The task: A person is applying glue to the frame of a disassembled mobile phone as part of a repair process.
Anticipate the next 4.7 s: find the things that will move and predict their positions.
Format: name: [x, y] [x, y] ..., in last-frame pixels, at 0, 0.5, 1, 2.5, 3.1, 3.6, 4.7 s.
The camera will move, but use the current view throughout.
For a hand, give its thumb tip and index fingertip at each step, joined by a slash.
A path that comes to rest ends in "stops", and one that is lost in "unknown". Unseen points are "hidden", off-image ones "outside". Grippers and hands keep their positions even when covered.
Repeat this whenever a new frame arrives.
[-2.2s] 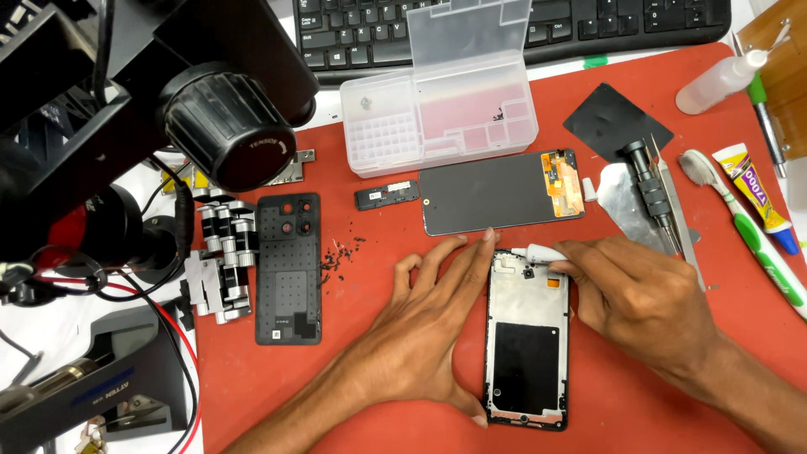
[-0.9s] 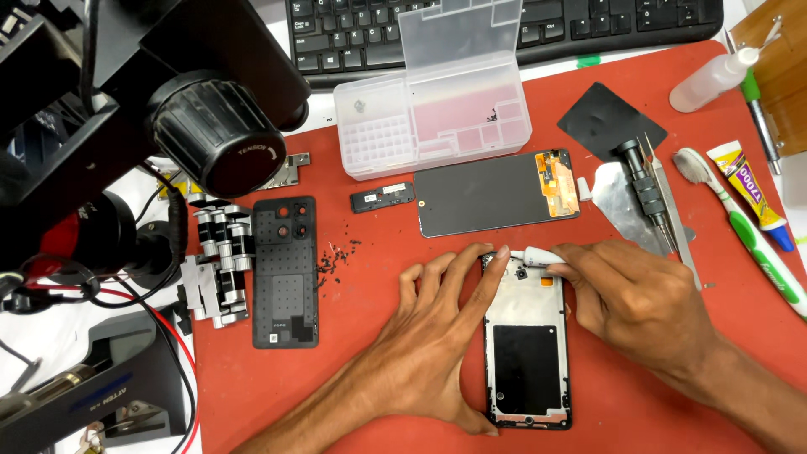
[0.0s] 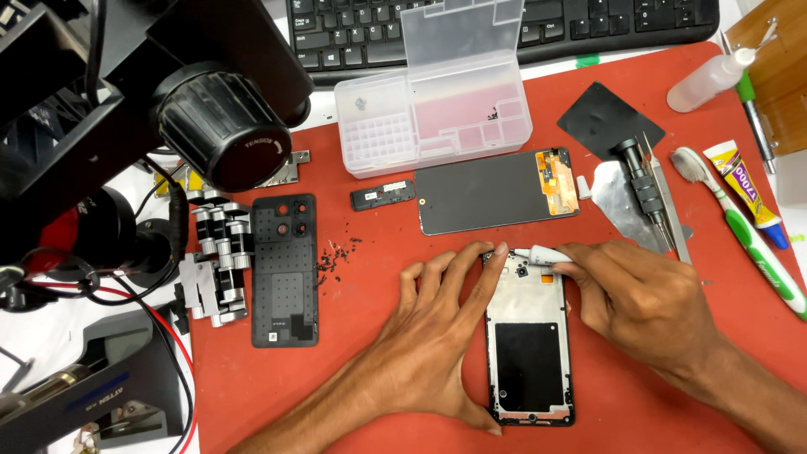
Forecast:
white and red glue tube: [557, 257] [562, 256] [566, 256] [577, 257] [581, 257] [584, 257] [587, 258]
right hand: [578, 256]/[562, 255] [577, 254]/[572, 255] [579, 255]/[573, 254] [600, 256]/[583, 253] [600, 255]/[587, 255] [605, 256]/[589, 257] [605, 254]/[594, 261]

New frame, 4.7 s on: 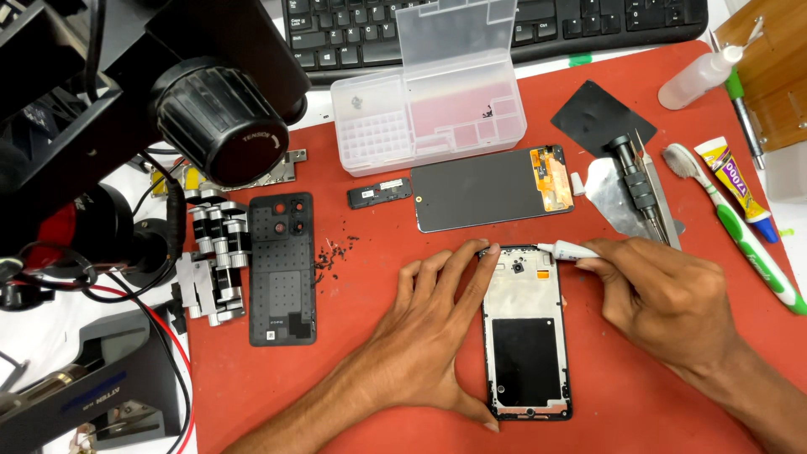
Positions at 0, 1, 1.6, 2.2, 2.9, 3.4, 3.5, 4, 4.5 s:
white and red glue tube: [581, 253] [583, 255] [586, 256] [589, 257] [588, 260] [590, 262] [591, 262] [591, 264] [592, 268]
right hand: [598, 250]/[588, 256] [606, 254]/[594, 256] [606, 253]/[596, 257] [614, 254]/[598, 255] [607, 259]/[600, 265] [609, 263]/[605, 268] [606, 263]/[608, 269] [603, 268]/[612, 273] [599, 277]/[612, 272]

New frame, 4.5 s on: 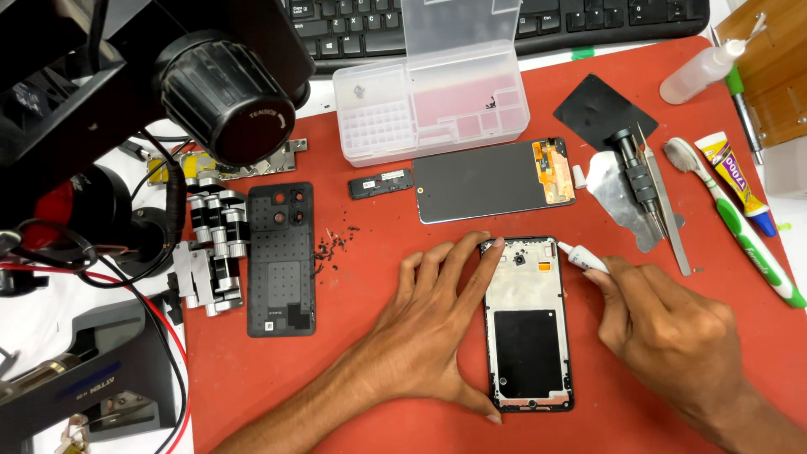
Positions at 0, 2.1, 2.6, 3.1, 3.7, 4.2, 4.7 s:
phone frame with silver and black interior: [528, 324] [527, 323] [529, 333] [544, 338] [543, 319] [534, 326] [517, 322]
white and red glue tube: [593, 261] hidden [772, 292] [748, 295] [709, 259] [624, 222] [498, 276]
left hand: [497, 429]/[498, 242] [473, 383]/[496, 234] [501, 330]/[567, 326] [497, 372]/[545, 296] [542, 362]/[514, 291] [486, 351]/[445, 275] [456, 389]/[433, 281]

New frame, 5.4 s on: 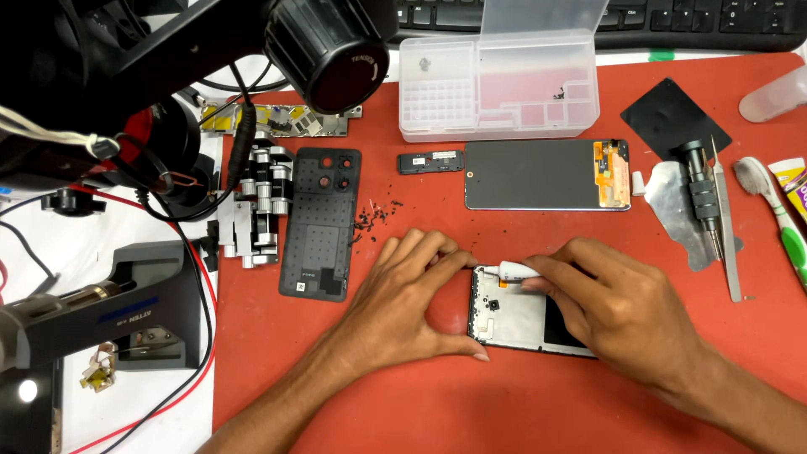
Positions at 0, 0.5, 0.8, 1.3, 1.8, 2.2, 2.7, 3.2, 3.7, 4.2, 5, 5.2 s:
white and red glue tube: [526, 271] [523, 272] [522, 272] [521, 275] [522, 276] [522, 276] [525, 277] [529, 277] [533, 279] [537, 279] stops
left hand: [489, 364]/[476, 265] [489, 366]/[476, 264] [489, 367]/[475, 264] [489, 365]/[472, 261] [488, 365]/[474, 262] [487, 367]/[473, 263] [489, 368]/[474, 263] [492, 364]/[478, 266] [492, 369]/[476, 266] [484, 367]/[475, 266] [459, 299]/[457, 282] [447, 274]/[426, 286]
right hand: [536, 277]/[530, 262] [531, 276]/[528, 265] [530, 276]/[528, 267] [527, 281]/[530, 270] [527, 280]/[534, 271] [527, 278]/[534, 271] [533, 278]/[537, 271] [533, 279]/[539, 269] [536, 281]/[542, 269] [542, 282]/[546, 271] stops

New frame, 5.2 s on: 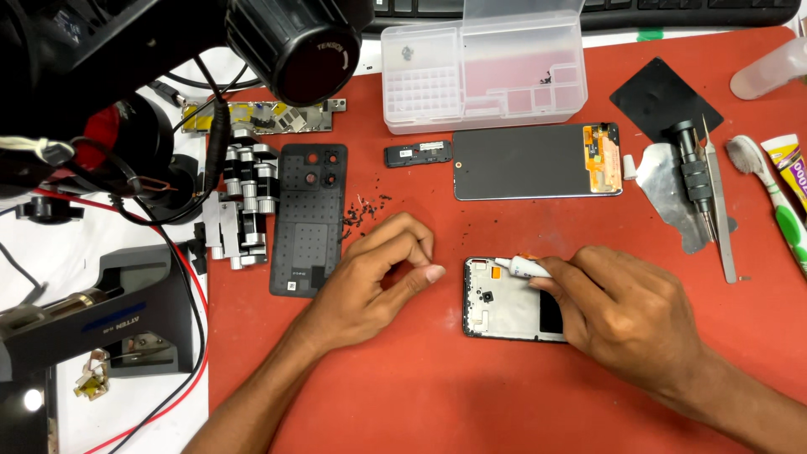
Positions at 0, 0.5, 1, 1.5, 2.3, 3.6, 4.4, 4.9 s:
white and red glue tube: [535, 269] [542, 269] [545, 269] [549, 270] [556, 268] [563, 266] stops
left hand: [439, 267]/[419, 280] [457, 359]/[480, 244] [465, 344]/[478, 229] [465, 342]/[478, 229] [467, 337]/[456, 283] [459, 342]/[438, 288] stops
right hand: [541, 272]/[546, 260] [546, 275]/[557, 265] [550, 274]/[562, 267] [556, 274]/[565, 267] [561, 273]/[569, 262] [569, 269]/[574, 259] [573, 267]/[577, 258] [576, 266]/[579, 257]

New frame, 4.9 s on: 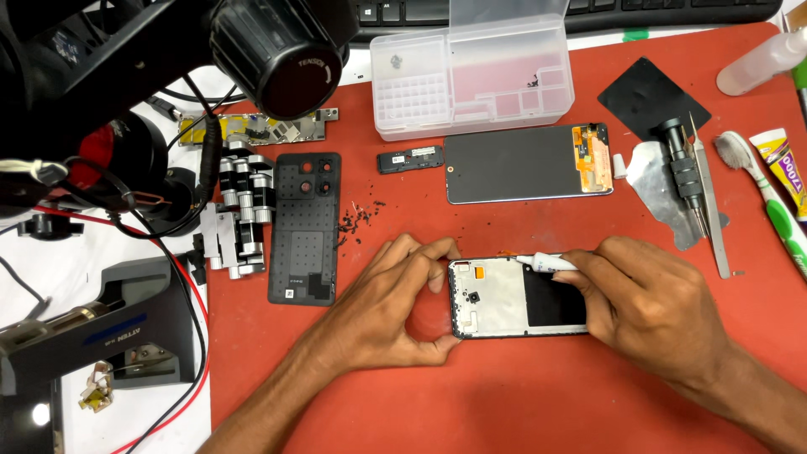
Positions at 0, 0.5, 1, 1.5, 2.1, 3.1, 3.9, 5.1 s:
white and red glue tube: [560, 264] [564, 263] [568, 263] [571, 262] [578, 263] [583, 258] [585, 256] [590, 254]
left hand: [453, 341]/[427, 292] [455, 340]/[427, 291] [454, 340]/[428, 291] [458, 337]/[448, 268] [456, 341]/[435, 291] [454, 334]/[432, 294] [450, 337]/[423, 297] [446, 335]/[442, 256]
right hand: [567, 266]/[570, 257] [570, 265]/[576, 256] [578, 262]/[579, 256] [580, 262]/[583, 255] [588, 263]/[586, 258] [594, 258]/[592, 251] [597, 257]/[595, 251] [603, 254]/[600, 248]

